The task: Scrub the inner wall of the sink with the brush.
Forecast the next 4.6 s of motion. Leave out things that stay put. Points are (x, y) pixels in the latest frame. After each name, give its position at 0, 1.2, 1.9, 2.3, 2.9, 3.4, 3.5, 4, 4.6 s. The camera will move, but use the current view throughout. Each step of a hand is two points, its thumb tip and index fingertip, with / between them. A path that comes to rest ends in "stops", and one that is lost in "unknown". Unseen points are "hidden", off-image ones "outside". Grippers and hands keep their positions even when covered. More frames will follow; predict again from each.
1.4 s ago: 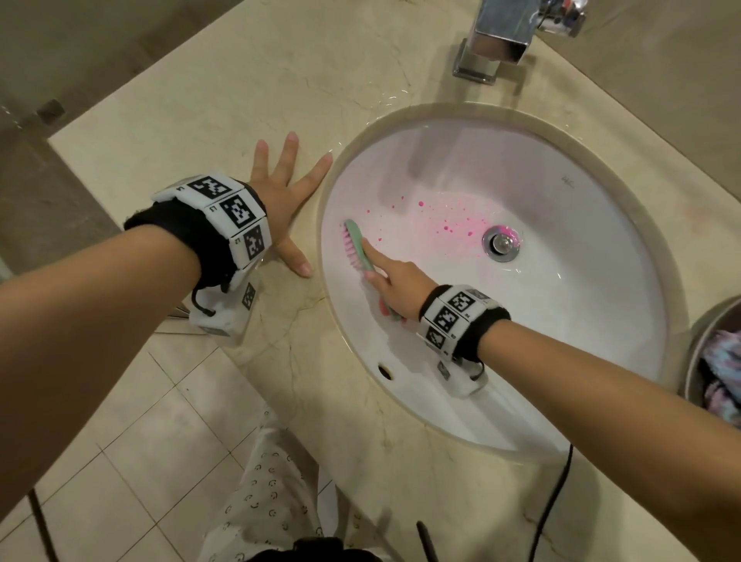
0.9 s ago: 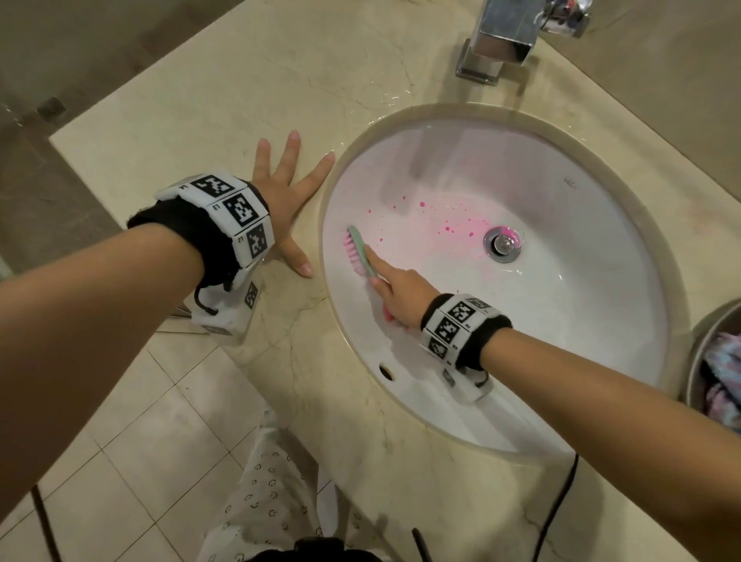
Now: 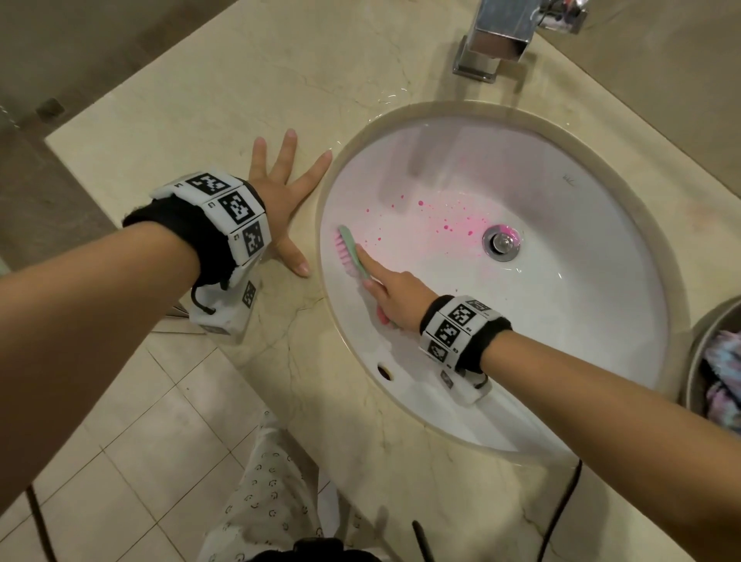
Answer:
green scrub brush with pink bristles: (360, 268) (375, 234) (360, 254) (358, 244) (372, 263) (354, 242) (357, 243) (365, 218) (389, 266)
left hand: (307, 283)/(324, 155) (305, 284)/(324, 155) (306, 284)/(325, 152) (306, 283)/(325, 151) (305, 283)/(324, 150) (304, 281)/(325, 148) (304, 282)/(324, 146) (303, 281)/(325, 149) (309, 301)/(336, 179)
right hand: (365, 280)/(357, 247) (371, 235)/(378, 211) (359, 260)/(361, 230) (355, 252)/(360, 219) (374, 273)/(372, 240) (351, 249)/(356, 215) (356, 249)/(359, 216) (355, 218)/(368, 188) (388, 275)/(387, 248)

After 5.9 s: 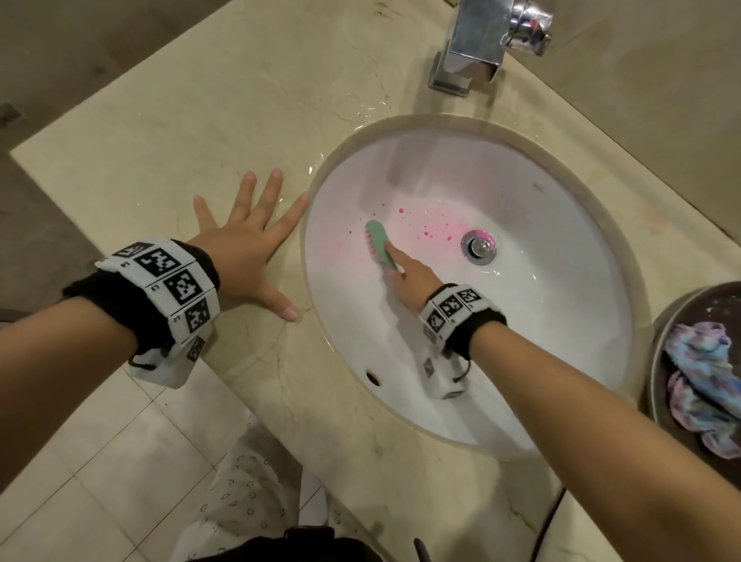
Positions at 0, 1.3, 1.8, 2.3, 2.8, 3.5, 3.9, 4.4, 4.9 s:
green scrub brush with pink bristles: (386, 256) (406, 270) (405, 268) (402, 268) (395, 270) (387, 255) (391, 278) (399, 275) (397, 273)
right hand: (388, 267)/(386, 239) (413, 282)/(403, 251) (412, 280)/(400, 251) (410, 279)/(399, 251) (405, 280)/(395, 251) (390, 264)/(384, 235) (399, 287)/(389, 258) (408, 284)/(396, 255) (406, 281)/(394, 254)

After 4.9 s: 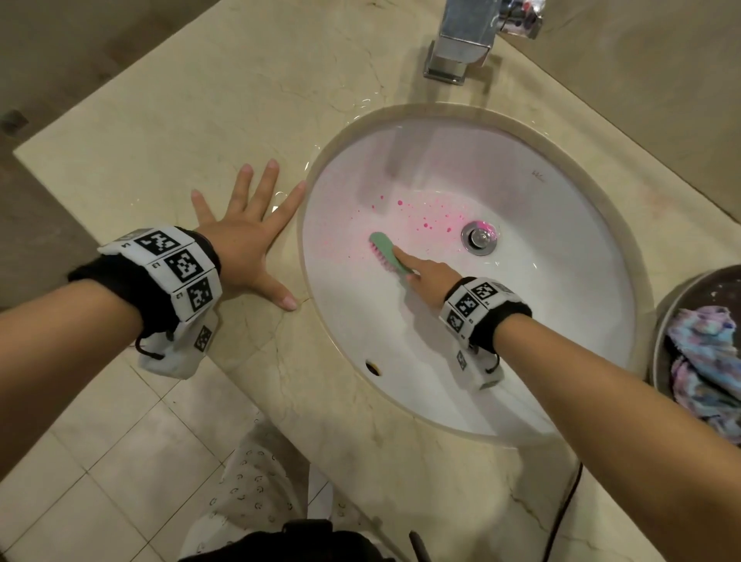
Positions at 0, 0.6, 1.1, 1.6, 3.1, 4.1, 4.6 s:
green scrub brush with pink bristles: (396, 264) (395, 247) (391, 243) (389, 249) (394, 259) (368, 241) (395, 224)
right hand: (405, 273)/(393, 246) (403, 259)/(394, 229) (397, 253)/(390, 225) (397, 261)/(388, 231) (403, 266)/(393, 238) (371, 249)/(366, 219) (395, 234)/(394, 205)

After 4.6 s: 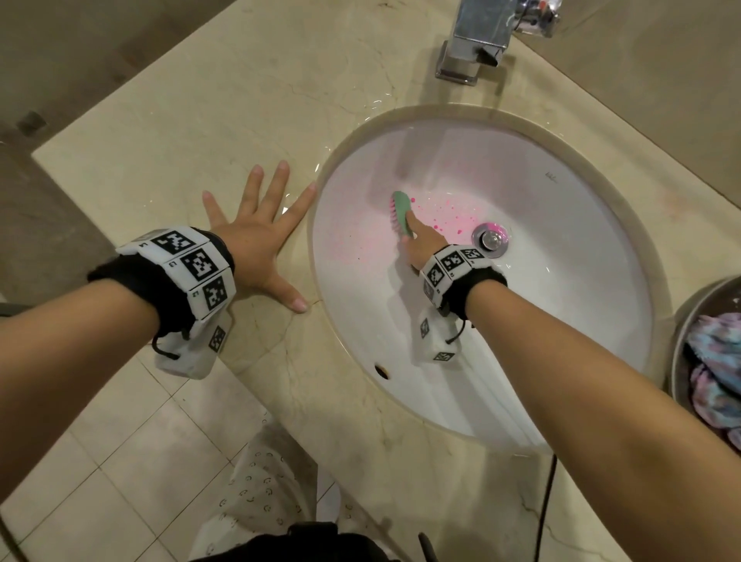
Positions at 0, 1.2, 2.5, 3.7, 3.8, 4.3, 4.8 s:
green scrub brush with pink bristles: (405, 226) (380, 248) (419, 246) (395, 254) (381, 259) (393, 254) (412, 250)
right hand: (405, 236)/(404, 207) (383, 255)/(378, 226) (425, 257)/(415, 225) (398, 267)/(392, 234) (385, 268)/(378, 237) (399, 263)/(393, 232) (417, 262)/(410, 231)

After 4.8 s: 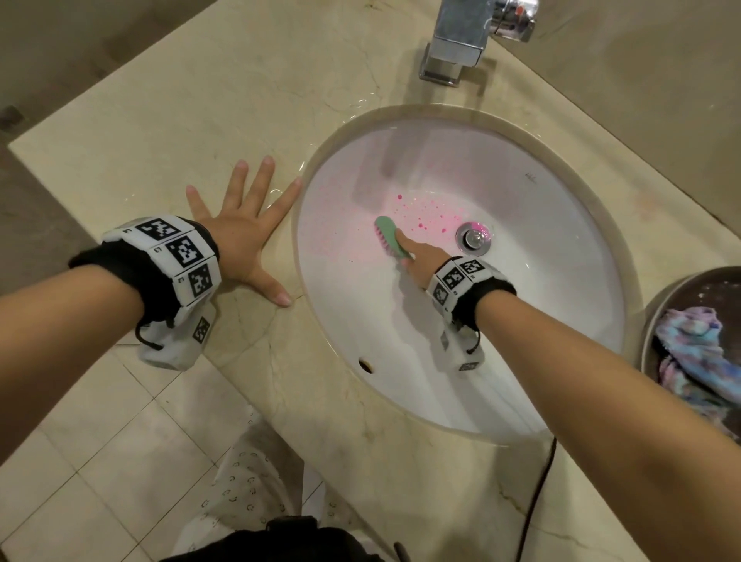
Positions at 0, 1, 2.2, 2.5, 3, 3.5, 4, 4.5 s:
green scrub brush with pink bristles: (397, 248) (405, 248) (388, 222) (421, 215) (428, 217) (433, 218) (426, 217) (422, 216)
left hand: (293, 317)/(300, 177) (306, 268)/(304, 142) (335, 178)/(364, 84) stops
right hand: (401, 259)/(395, 229) (409, 256)/(410, 230) (382, 242)/(398, 212) (411, 233)/(430, 207) (420, 234)/(436, 207) (423, 238)/(440, 208) (417, 237)/(432, 206) (414, 237)/(427, 205)

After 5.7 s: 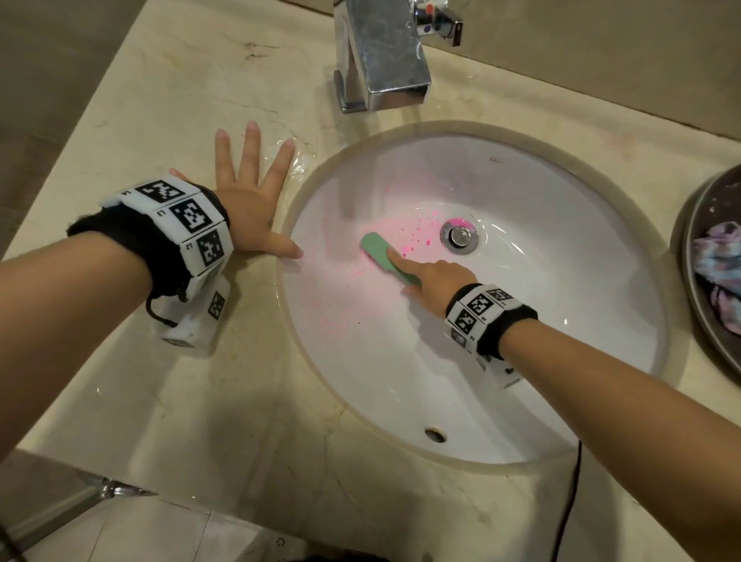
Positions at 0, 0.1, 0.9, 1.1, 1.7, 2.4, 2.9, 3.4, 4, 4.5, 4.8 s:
green scrub brush with pink bristles: (390, 264) (409, 246) (368, 264) (405, 243) (404, 233) (356, 238) (345, 229) (338, 221) (372, 196) (387, 176) (361, 177)
right hand: (404, 282)/(388, 246) (418, 268)/(406, 231) (379, 287)/(366, 247) (410, 267)/(402, 230) (401, 253)/(407, 219) (337, 250)/(358, 219) (335, 232)/(340, 227) (343, 210)/(339, 214) (378, 189)/(375, 185) (392, 172)/(387, 171) (354, 174)/(350, 176)

